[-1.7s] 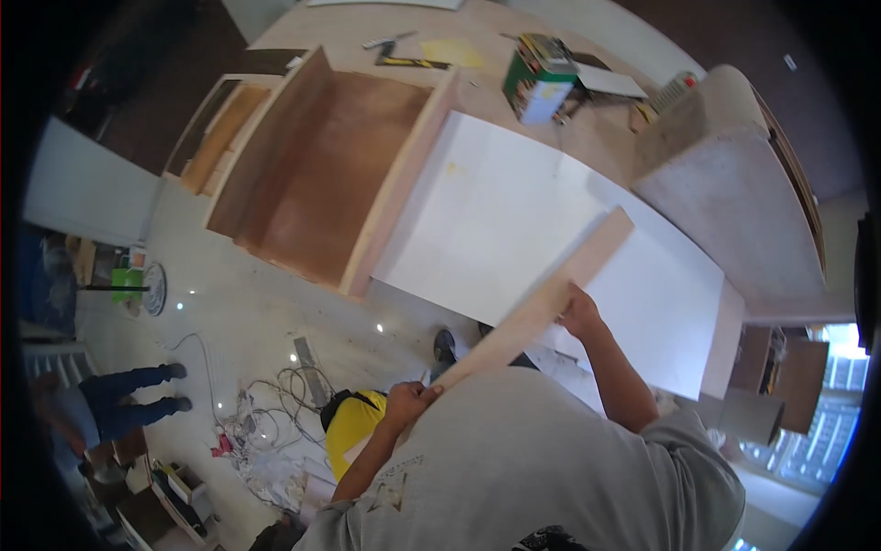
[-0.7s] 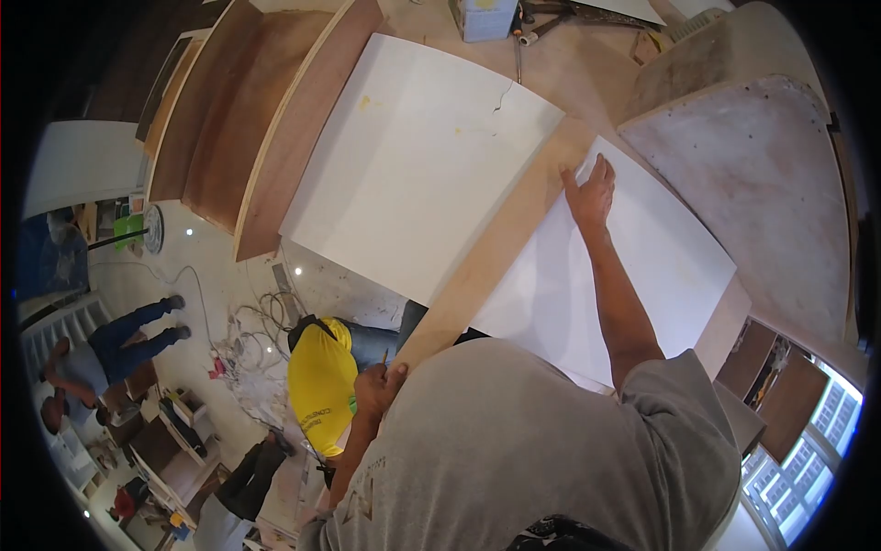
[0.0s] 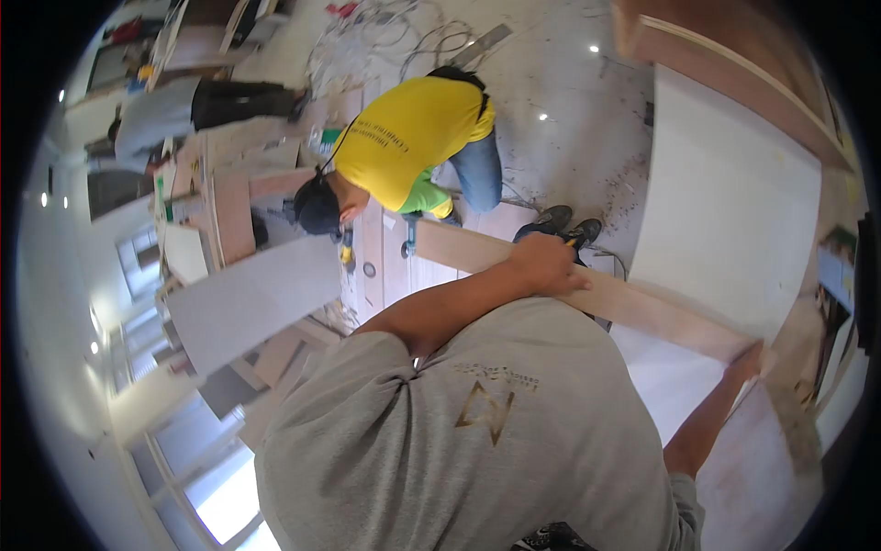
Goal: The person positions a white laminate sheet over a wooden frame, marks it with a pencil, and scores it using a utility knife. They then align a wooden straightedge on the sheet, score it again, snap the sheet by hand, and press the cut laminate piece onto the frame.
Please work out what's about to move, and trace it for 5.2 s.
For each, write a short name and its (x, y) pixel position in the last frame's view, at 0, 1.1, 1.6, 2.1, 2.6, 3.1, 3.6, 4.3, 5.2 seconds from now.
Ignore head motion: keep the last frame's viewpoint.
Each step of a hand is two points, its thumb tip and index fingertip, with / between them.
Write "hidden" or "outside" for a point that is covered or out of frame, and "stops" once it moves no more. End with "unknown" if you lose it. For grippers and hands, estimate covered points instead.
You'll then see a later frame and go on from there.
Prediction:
long plywood straightedge strip: (606, 296) (651, 327) (658, 332) (640, 324) (621, 302) (644, 314) (647, 317) (644, 348) (709, 361)
yellow pencil: (569, 242) (566, 271) (610, 260) hidden hidden hidden hidden hidden hidden
left hand: (589, 286)/(553, 272) (575, 297)/(546, 278) (590, 276)/(610, 266) unknown
right hand: (761, 338)/(752, 353) (724, 339)/(736, 368) (725, 341)/(736, 375) (724, 356)/(730, 398) (717, 352)/(715, 398) (717, 364)/(714, 408) (718, 364)/(717, 407) (670, 421)/(646, 447) (736, 313)/(745, 342)

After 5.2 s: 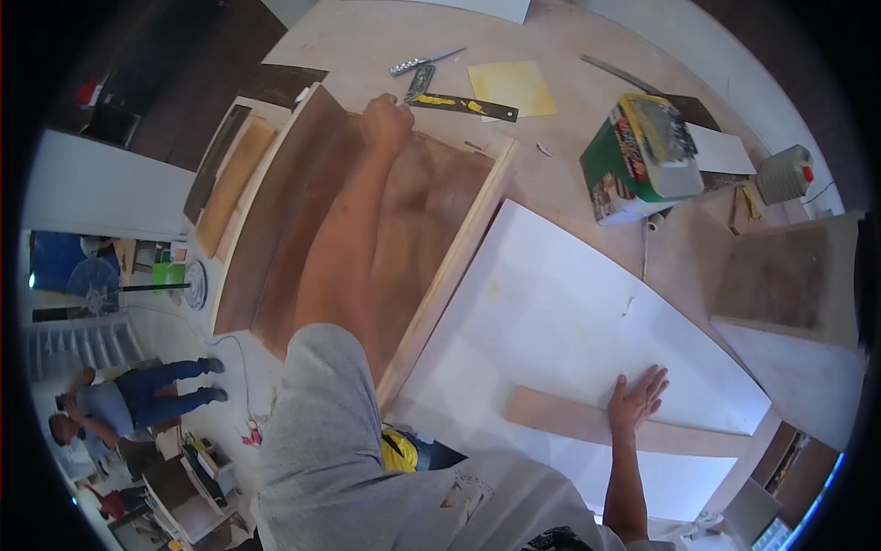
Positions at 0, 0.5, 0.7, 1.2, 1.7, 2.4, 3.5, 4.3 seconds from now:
long plywood straightedge strip: (644, 435) (642, 417) (643, 418) (648, 432) (660, 449) (643, 449) (618, 444) (623, 442)
metal utility knife: (424, 61) (432, 57) (420, 58) (411, 39) (565, 444) (520, 443) (456, 495) (472, 451)
left hand: (403, 105)/(393, 101) (410, 71)/(407, 65) (404, 71)/(403, 67) (404, 65)/(418, 58) (581, 445)/(576, 425) (521, 449)/(518, 434) (456, 484)/(456, 478) (481, 441)/(476, 449)
right hand: (624, 380)/(657, 368) (623, 373)/(658, 360) (624, 371)/(658, 360) (625, 378)/(661, 368) (659, 414)/(682, 399) (715, 430)/(722, 432) (722, 429)/(736, 436) (724, 428)/(738, 436)

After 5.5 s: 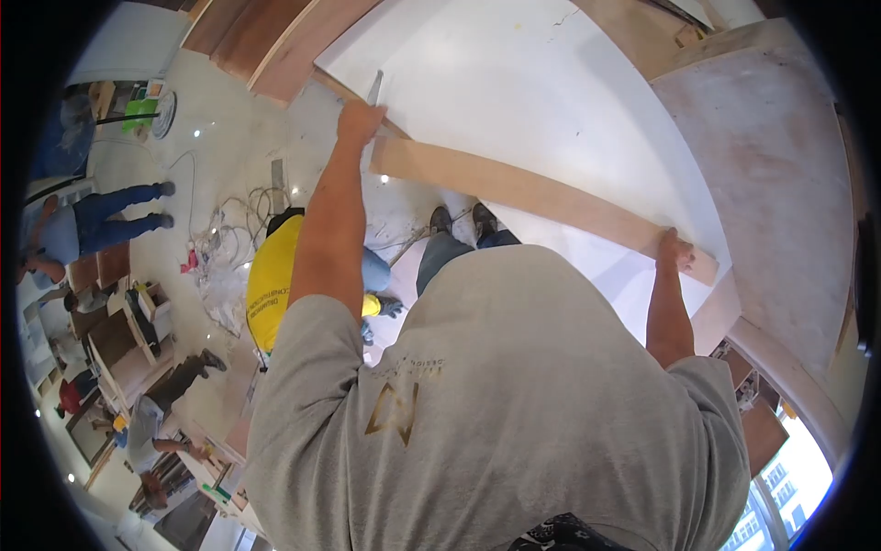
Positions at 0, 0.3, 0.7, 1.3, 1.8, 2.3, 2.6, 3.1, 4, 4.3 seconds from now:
long plywood straightedge strip: (548, 200) (546, 203) (536, 214) (529, 233) (505, 210) (500, 204) (499, 205) (500, 205) (499, 229) (493, 229)
metal utility knife: (373, 99) (372, 146) (453, 191) (414, 264) (405, 254) (400, 247) (402, 251) (403, 248) (417, 270) (414, 264)
left hand: (378, 108)/(369, 119) (371, 150)/(359, 154) (451, 200)/(443, 197) (430, 272)/(422, 274) (422, 261)/(417, 267) (416, 254)/(414, 260) (418, 255)/(416, 261) (420, 254)/(416, 260) (435, 274)/(428, 277) (430, 267)/(425, 273)
right hand: (670, 229)/(686, 245) (662, 221)/(680, 232) (645, 202)/(669, 205) (610, 166)/(636, 153) (575, 123)/(598, 109) (568, 121)/(596, 105) (568, 122)/(596, 105) (572, 118)/(596, 103) stops

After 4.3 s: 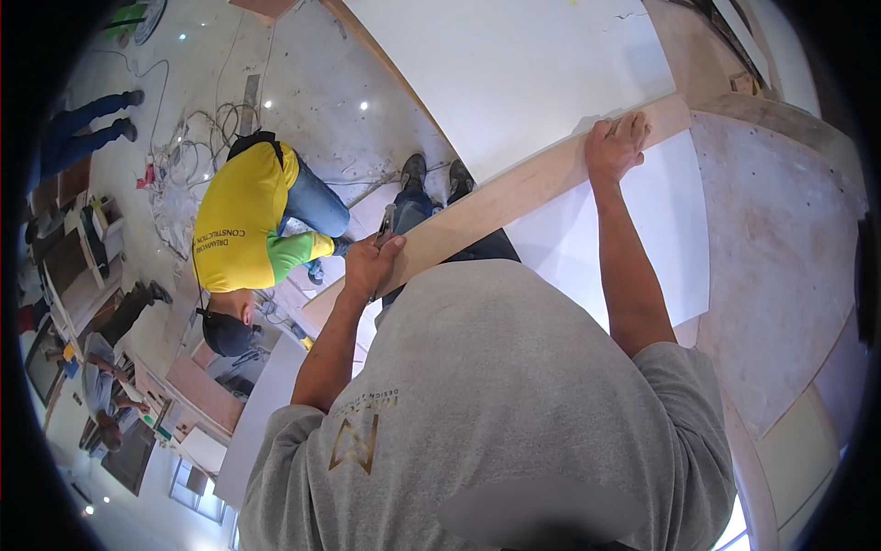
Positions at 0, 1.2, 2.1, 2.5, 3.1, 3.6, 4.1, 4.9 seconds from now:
long plywood straightedge strip: (482, 214) (495, 208) (495, 207) (478, 216) (500, 198) (518, 190) (553, 174) (548, 181)
metal utility knife: (383, 231) (383, 231) (384, 230) (384, 229) (376, 224) (563, 108) (672, 91) (677, 91)
left hand: (401, 240)/(393, 242) (401, 241)/(394, 245) (402, 242)/(394, 244) (399, 238)/(390, 243) (385, 225)/(400, 224) (549, 135)/(554, 96) (654, 108)/(663, 85) (655, 106)/(666, 86)
right hand: (607, 122)/(630, 114) (606, 122)/(631, 115) (614, 123)/(631, 115) (616, 121)/(633, 111) (617, 125)/(637, 118) (627, 123)/(650, 118) stops

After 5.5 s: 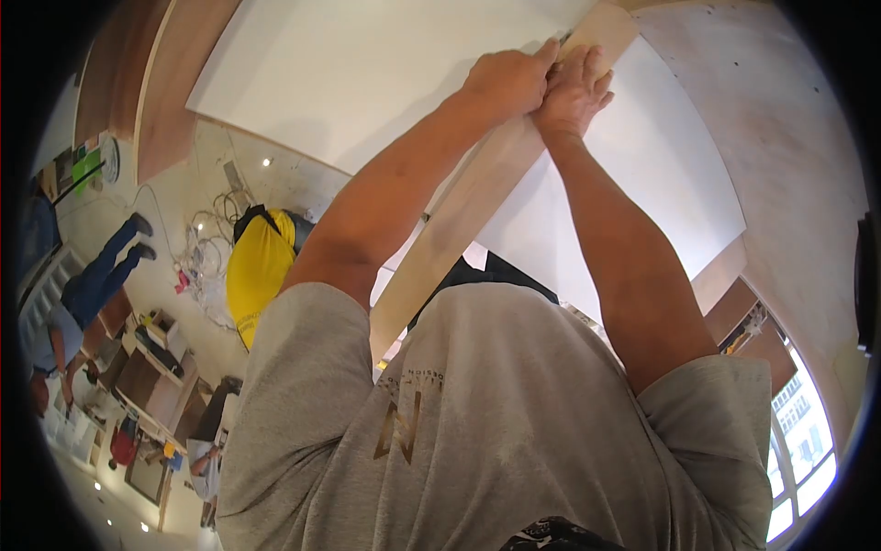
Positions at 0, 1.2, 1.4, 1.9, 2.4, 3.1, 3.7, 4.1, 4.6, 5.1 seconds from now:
long plywood straightedge strip: (461, 214) (466, 224) (473, 222) (462, 220) (476, 217) (469, 215) (465, 216) (485, 190) (504, 174) (498, 181)
metal utility knife: (562, 40) (486, 138) (505, 115) (408, 252) (494, 130) (438, 208) (404, 253) (519, 69) (607, 0) (604, 1)
left hand: (539, 79)/(549, 45) (462, 185)/(475, 145) (481, 164)/(493, 123) (392, 299)/(399, 258) (470, 177)/(481, 139) (419, 255)/(426, 215) (385, 292)/(388, 255) (501, 118)/(508, 75) (596, 28)/outside (590, 30)/(590, 4)

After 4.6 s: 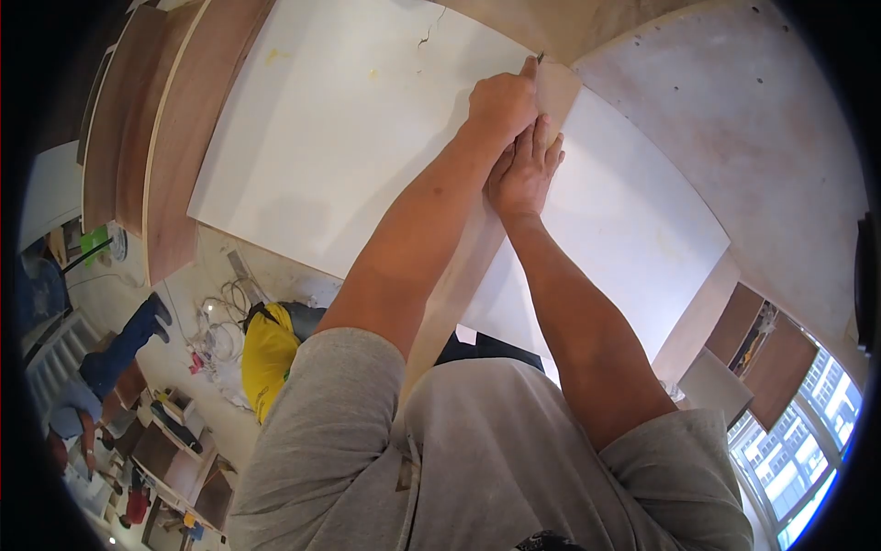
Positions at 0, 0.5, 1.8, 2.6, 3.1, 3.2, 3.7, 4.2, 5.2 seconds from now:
long plywood straightedge strip: (468, 262) (464, 269) (455, 294) (454, 293) (451, 301) (452, 296) (462, 291) (454, 293) (460, 267)
metal utility knife: (537, 61) (535, 62) (443, 237) (474, 152) (444, 228) (428, 264) (461, 194) (390, 334) (204, 107)
large white laminate sheet: (440, 138) (440, 138) (440, 138) (440, 138) (440, 138) (440, 138) (440, 138) (440, 138) (453, 157)
left hand: (532, 94)/(526, 61) (526, 98)/(522, 69) (431, 287)/(433, 245) (464, 198)/(467, 159) (440, 274)/(442, 242) (419, 310)/(422, 277) (446, 242)/(453, 201) (387, 370)/(379, 335) (210, 102)/(207, 97)

